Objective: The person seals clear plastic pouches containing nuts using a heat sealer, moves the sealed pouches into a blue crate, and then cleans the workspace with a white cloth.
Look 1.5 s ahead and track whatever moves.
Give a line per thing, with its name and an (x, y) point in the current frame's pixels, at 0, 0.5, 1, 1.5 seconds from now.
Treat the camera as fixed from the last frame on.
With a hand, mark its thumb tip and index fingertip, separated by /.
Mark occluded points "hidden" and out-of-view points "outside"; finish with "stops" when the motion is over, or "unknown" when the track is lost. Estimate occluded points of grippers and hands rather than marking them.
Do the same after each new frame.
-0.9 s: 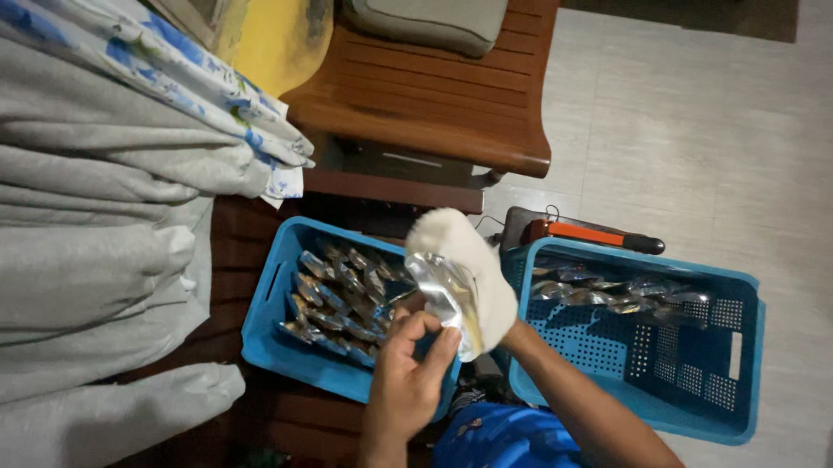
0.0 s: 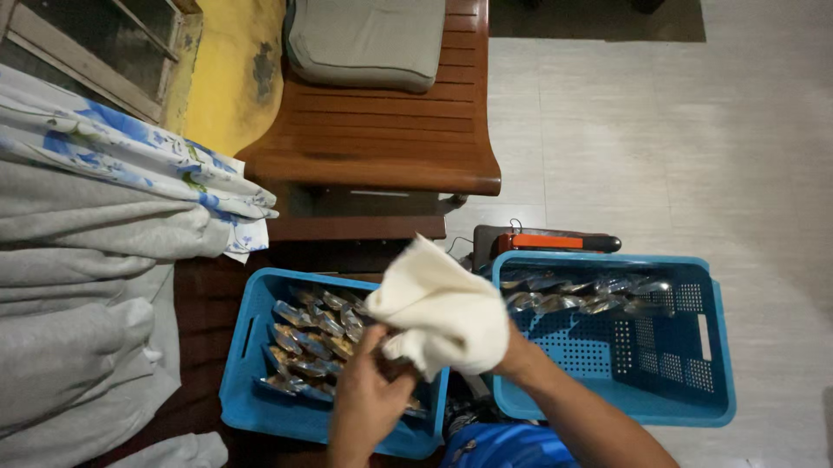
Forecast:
white cloth: (442, 309) (472, 324) (493, 311) (507, 327)
clear and silver pouch of nuts: (394, 364) (408, 382) (429, 332) (447, 340)
left hand: (432, 362)/(398, 316) (435, 369)/(403, 323) (425, 324)/(402, 311) (435, 308)/(431, 285)
right hand: (417, 341)/(400, 320) (456, 329)/(443, 300) (474, 334)/(464, 302) (475, 342)/(467, 315)

